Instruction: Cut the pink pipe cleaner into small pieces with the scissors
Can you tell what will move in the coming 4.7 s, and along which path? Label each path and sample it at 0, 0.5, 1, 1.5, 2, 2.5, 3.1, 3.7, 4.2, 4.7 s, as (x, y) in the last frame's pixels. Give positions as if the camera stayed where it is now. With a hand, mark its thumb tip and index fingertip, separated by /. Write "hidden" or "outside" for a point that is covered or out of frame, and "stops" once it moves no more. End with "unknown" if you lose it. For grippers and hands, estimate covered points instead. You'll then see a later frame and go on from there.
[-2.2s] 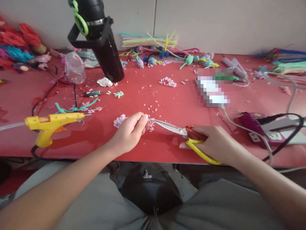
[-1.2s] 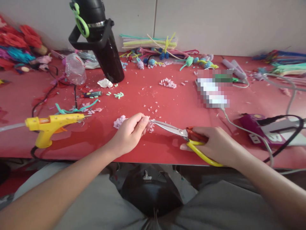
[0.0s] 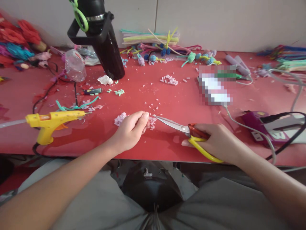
scissors with yellow and red handles: (189, 131) (190, 133) (189, 133) (189, 131) (188, 131) (183, 131) (183, 130) (191, 116) (191, 109) (193, 110)
pink pipe cleaner: (151, 116) (149, 117) (150, 118) (151, 117) (122, 116) hidden hidden (161, 113) (166, 129) (166, 131)
left hand: (148, 114)/(144, 129) (147, 113)/(141, 130) (147, 114)/(143, 130) (149, 118)/(145, 134) (121, 116)/(109, 125) (140, 89)/(133, 97) (159, 80)/(159, 80) (161, 115)/(156, 113) (166, 129)/(161, 125) (163, 132)/(165, 132)
right hand: (181, 142)/(205, 141) (180, 144)/(205, 140) (181, 144)/(205, 140) (180, 142)/(204, 140) (179, 141)/(204, 139) (179, 138)/(197, 140) (179, 138)/(198, 138) (178, 130)/(190, 139) (168, 130)/(186, 130) (171, 128)/(184, 128)

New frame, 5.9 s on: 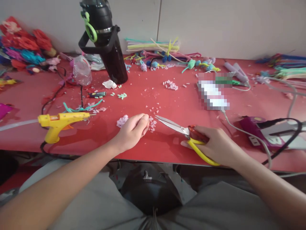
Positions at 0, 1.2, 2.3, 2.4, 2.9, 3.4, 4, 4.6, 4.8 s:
left hand: (148, 115)/(143, 131) (151, 117)/(145, 131) (151, 117)/(145, 130) (150, 116)/(145, 130) (152, 118)/(147, 130) (152, 118)/(147, 130) (152, 118)/(149, 129) (150, 115)/(146, 130) (151, 116)/(147, 130)

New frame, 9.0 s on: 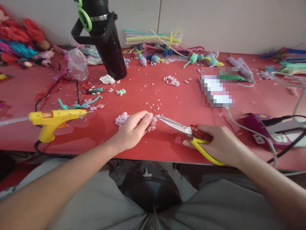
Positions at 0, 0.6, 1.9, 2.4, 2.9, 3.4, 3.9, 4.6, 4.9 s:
left hand: (153, 115)/(150, 127) (149, 112)/(142, 131) (151, 114)/(145, 131) (151, 114)/(147, 130) (152, 114)/(149, 129) stops

